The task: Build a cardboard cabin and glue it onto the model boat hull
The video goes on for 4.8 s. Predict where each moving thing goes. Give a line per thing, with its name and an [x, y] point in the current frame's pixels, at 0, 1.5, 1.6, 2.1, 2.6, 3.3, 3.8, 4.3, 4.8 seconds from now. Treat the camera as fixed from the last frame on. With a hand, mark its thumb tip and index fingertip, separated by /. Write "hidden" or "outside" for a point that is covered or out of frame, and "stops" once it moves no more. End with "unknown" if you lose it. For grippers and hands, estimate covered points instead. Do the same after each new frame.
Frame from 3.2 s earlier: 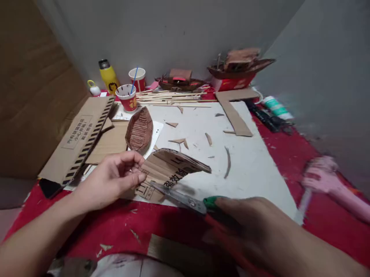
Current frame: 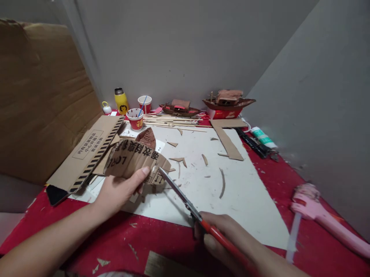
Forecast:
printed curved cardboard piece: [136, 163] [158, 185] [160, 189] [152, 177] [152, 177] [134, 157] [136, 165] [139, 170] [134, 159]
scissors with red and green handles: [195, 215] [194, 197] [194, 196] [196, 199] [199, 203] [197, 209] [191, 208] [187, 209] [192, 210]
left hand: [149, 169]/[138, 189] [133, 188]/[147, 192] [132, 188]/[146, 192] [139, 188]/[149, 187] [142, 189]/[141, 190] [145, 168]/[141, 173] [148, 174]/[147, 175] [148, 176]/[147, 168] [149, 168]/[146, 171]
right hand: [201, 238]/[200, 241] [204, 202]/[220, 206] [203, 202]/[218, 204] [211, 204]/[225, 209] [209, 214]/[230, 217] [194, 224]/[212, 230] [188, 222]/[205, 226] [184, 221]/[200, 226] [190, 230]/[209, 236]

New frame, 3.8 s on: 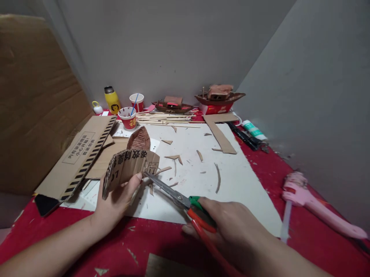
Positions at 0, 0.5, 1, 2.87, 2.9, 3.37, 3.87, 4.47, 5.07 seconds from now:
printed curved cardboard piece: [130, 168] [134, 172] [127, 161] [136, 187] [133, 182] [127, 155] [146, 155] [150, 163] [151, 165]
scissors with red and green handles: [188, 206] [185, 208] [190, 209] [191, 215] [190, 217] [199, 208] [199, 210] [207, 207] [201, 209]
left hand: [142, 177]/[142, 178] [144, 177]/[142, 169] [144, 169]/[141, 173] [143, 184]/[139, 181] [142, 182]/[139, 180] [142, 169]/[138, 171] [143, 170]/[143, 174] [138, 172]/[140, 170] [135, 174]/[136, 176]
right hand: [187, 221]/[203, 223] [183, 220]/[199, 224] [189, 229]/[208, 233] [191, 216]/[202, 261] [190, 220]/[201, 259] [201, 228]/[211, 240] [202, 243]/[214, 239] [209, 229]/[220, 230] [199, 230]/[210, 228]

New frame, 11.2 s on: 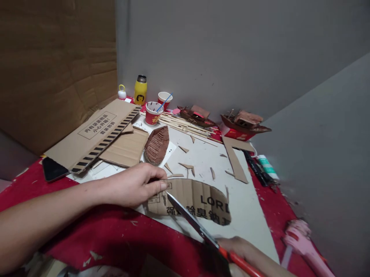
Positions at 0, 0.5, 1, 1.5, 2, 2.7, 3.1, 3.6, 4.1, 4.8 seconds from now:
printed curved cardboard piece: [188, 200] [178, 153] [183, 176] [184, 175] [184, 177] [188, 166] [201, 160] [272, 165] [262, 149] [243, 129]
scissors with red and green handles: hidden [223, 213] [208, 201] [236, 209] stops
left hand: [172, 189]/[161, 198] [163, 154]/[157, 163] [169, 170]/[159, 180] [172, 179]/[162, 188] [171, 182]/[164, 193] [174, 183]/[170, 191] [178, 177]/[178, 186] [207, 172]/[232, 169] [208, 164]/[228, 163] [200, 144]/[208, 144]

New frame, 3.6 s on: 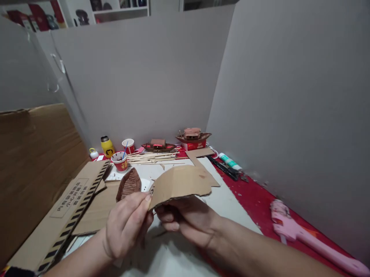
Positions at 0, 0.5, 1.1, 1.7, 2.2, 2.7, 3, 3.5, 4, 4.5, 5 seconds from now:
printed curved cardboard piece: [180, 185] [176, 174] [160, 166] [143, 155] [151, 174] [169, 206] [169, 213] [158, 199] [157, 208] [159, 201] [160, 204]
left hand: [147, 210]/[156, 201] [150, 201]/[157, 196] [136, 188]/[140, 187] [133, 175]/[131, 174] [145, 188]/[143, 188] [132, 198]/[141, 200] [139, 205]/[149, 207] [141, 198]/[146, 176] [140, 202]/[148, 182] [144, 187]/[138, 185] [151, 199]/[145, 199]
right hand: [159, 200]/[158, 199] [155, 194]/[159, 203] [159, 196]/[164, 204] [158, 206]/[167, 216] [150, 204]/[142, 191] unknown

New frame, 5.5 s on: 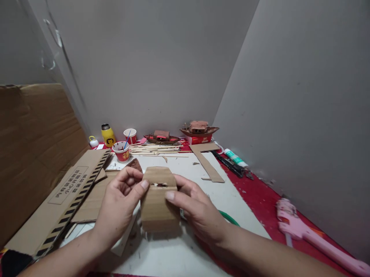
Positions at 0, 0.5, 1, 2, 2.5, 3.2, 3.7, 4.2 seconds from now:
printed curved cardboard piece: [160, 202] [160, 206] [162, 205] [156, 206] [153, 215] [155, 229] [156, 225] [155, 200]
left hand: [150, 180]/[144, 182] [158, 188]/[144, 186] [157, 190]/[147, 180] [161, 197]/[152, 187] [157, 201]/[149, 190] [155, 206]/[151, 193] [158, 204]/[154, 193] [157, 184]/[150, 176]
right hand: [163, 193]/[153, 179] [161, 190]/[152, 190] [166, 190]/[159, 188] [159, 197]/[158, 205] [162, 199]/[164, 218] [160, 205]/[159, 205] [157, 204]/[163, 205] [170, 181]/[170, 184]

